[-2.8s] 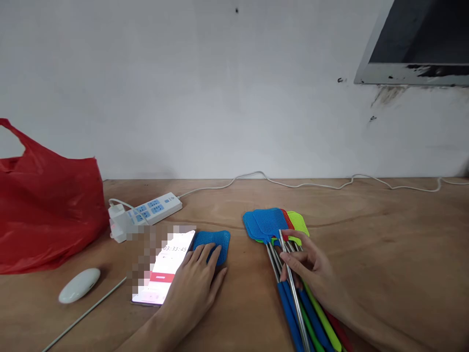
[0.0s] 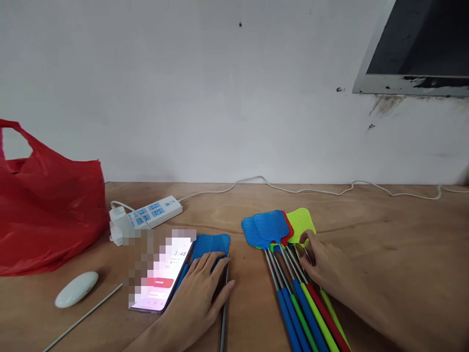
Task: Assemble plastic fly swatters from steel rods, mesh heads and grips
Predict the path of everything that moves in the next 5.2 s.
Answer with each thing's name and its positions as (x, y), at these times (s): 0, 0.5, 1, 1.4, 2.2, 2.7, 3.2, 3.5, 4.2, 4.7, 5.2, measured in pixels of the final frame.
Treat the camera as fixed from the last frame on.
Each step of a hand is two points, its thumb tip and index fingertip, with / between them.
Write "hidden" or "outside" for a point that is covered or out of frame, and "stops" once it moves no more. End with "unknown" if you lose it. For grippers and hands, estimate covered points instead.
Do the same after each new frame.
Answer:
lime green mesh swatter head: (300, 224) (294, 203) (289, 215) (325, 237) (342, 245) (348, 243) (352, 246) (349, 233) (316, 216) (303, 217) (280, 220)
lime green swatter grip: (334, 315) (368, 310) (351, 319) (246, 277) (246, 289) (249, 292) (244, 290) (245, 294) (214, 278) hidden hidden
steel telescopic rod: hidden (324, 249) (315, 260) (283, 255) (288, 266) (291, 268) (291, 268) (290, 264) (285, 284) (292, 296) (325, 296)
left hand: (230, 281)/(232, 264) (231, 280)/(234, 265) (231, 283)/(236, 273) (227, 279)/(240, 283) (240, 300)/(248, 290) (241, 293)/(241, 318) (244, 303)/(245, 301) (240, 292)/(224, 322) (223, 272)/(213, 295) (195, 269)/(200, 260) (221, 282)/(230, 278)
right hand: (306, 255)/(301, 247) (307, 230)/(310, 226) (300, 238)/(299, 248) (299, 248)/(292, 241) (292, 263)/(286, 266) (296, 263)/(292, 270) (295, 263)/(292, 271) (305, 250)/(303, 260) (296, 249)/(290, 257) (290, 252)/(287, 267) (299, 249)/(303, 277)

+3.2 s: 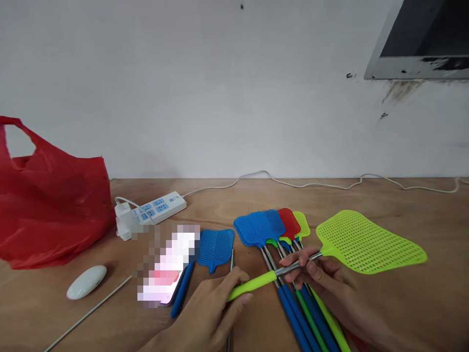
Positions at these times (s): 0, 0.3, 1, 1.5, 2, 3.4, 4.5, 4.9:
lime green mesh swatter head: (366, 242) (363, 228) (326, 210) (311, 211) (287, 215) (234, 253) (251, 255) (217, 241)
lime green swatter grip: (251, 286) (252, 290) (219, 273) hidden hidden hidden hidden (194, 285)
steel telescopic rod: (298, 264) (298, 260) (293, 280) (300, 292) (335, 293) (343, 309) (340, 298) (338, 294)
left hand: (250, 298)/(251, 297) (246, 287)/(230, 316) (228, 267)/(218, 290) (200, 263)/(205, 255) (227, 277)/(235, 273) (220, 246)/(218, 264) (242, 274)/(244, 265) (215, 237)/(210, 240)
right hand: (303, 258)/(300, 266) (313, 245)/(312, 256) (304, 245)/(297, 252) (298, 247)/(294, 263) (307, 245)/(311, 273) (294, 269)/(317, 298) unknown

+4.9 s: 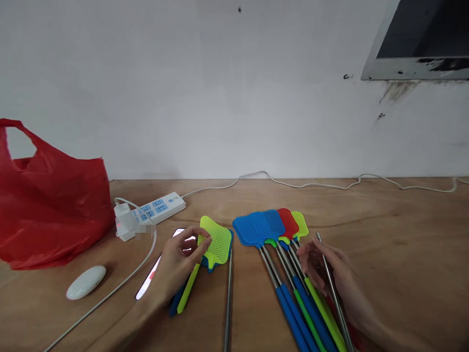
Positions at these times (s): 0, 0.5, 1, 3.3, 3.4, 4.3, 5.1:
steel telescopic rod: (334, 292) (316, 293) (281, 272) (248, 293) (248, 293) (251, 290) (258, 288)
left hand: (213, 237)/(208, 240) (215, 252)/(217, 246) (230, 272)/(240, 268) unknown
right hand: (308, 239)/(298, 257) (304, 237)/(302, 263) (301, 247)/(292, 256) (330, 300)/(342, 326) (332, 294)/(332, 311) (319, 289)/(315, 291) (288, 271)/(280, 265)

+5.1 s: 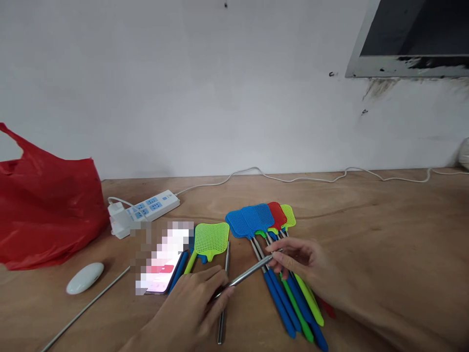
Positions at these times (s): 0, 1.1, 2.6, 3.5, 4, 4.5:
steel telescopic rod: (245, 274) (241, 288) (233, 288) stops
red mesh swatter head: (276, 215) (276, 215) (276, 215) (284, 197) (277, 195) (292, 209)
red swatter grip: (328, 308) (328, 308) (328, 308) (309, 274) (292, 281) (262, 293)
steel telescopic rod: hidden hidden hidden (298, 233) (290, 233) (284, 243)
left hand: (232, 287)/(223, 305) (238, 282)/(247, 277) (235, 280)/(240, 282) (235, 280)/(240, 281) (234, 276)/(239, 278) (237, 277)/(243, 279)
right hand: (271, 258)/(266, 253) (271, 255)/(273, 260) (285, 241)/(282, 243) (290, 226)/(293, 225) (285, 225)/(289, 223) (285, 225)/(283, 232)

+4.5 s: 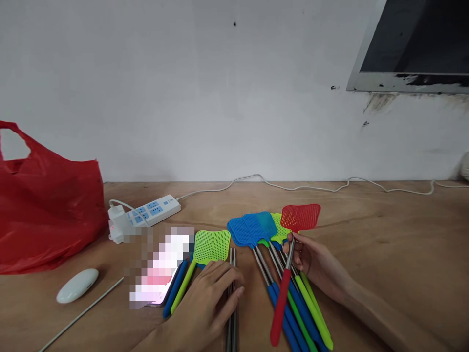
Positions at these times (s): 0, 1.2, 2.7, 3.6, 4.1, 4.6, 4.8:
red mesh swatter head: (300, 217) (320, 247) (333, 246) (318, 262) (299, 275) (301, 264) (296, 255)
red swatter grip: (281, 307) (235, 286) (211, 280) (224, 296) (202, 290) (213, 281) (208, 281)
steel telescopic rod: (290, 253) (266, 270) (254, 277) (253, 293) (238, 287) (243, 277) (238, 272)
left hand: (240, 288)/(246, 292) (241, 291)/(240, 297) (224, 288)/(213, 304) (229, 299)/(220, 312) (212, 294)/(204, 312) (219, 286)/(213, 297) (215, 283)/(211, 297)
right hand: (291, 234)/(288, 241) (276, 267)/(270, 285) (295, 272)/(292, 283) (266, 286)/(275, 295) (299, 255)/(291, 237) (296, 246)/(297, 259) (314, 231)/(299, 257)

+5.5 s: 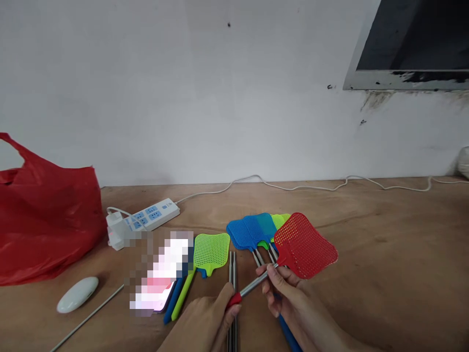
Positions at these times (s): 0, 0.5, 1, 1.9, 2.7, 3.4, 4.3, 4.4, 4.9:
red mesh swatter head: (304, 246) (306, 213) (267, 216) (268, 216) (236, 273) (235, 278) stops
red swatter grip: (233, 300) (209, 282) (196, 276) hidden hidden (181, 323) stops
steel telescopic rod: (258, 281) (301, 298) (307, 300) (311, 295) (324, 316) (319, 322) (324, 324) (324, 325) (314, 321)
left hand: (238, 306)/(238, 310) (212, 278)/(204, 304) (199, 273)/(187, 286) (203, 271)/(196, 279) (214, 271)/(228, 254) (222, 262)/(215, 285) (207, 269)/(226, 253) (212, 278)/(232, 260) (220, 262)/(221, 246)
right hand: (268, 267)/(259, 280) (301, 238)/(297, 257) (280, 243)/(278, 264) (282, 243)/(273, 253) (272, 285)/(286, 315) (267, 295)/(287, 323) (269, 291)/(276, 327) (269, 294)/(277, 331) (270, 302)/(278, 329)

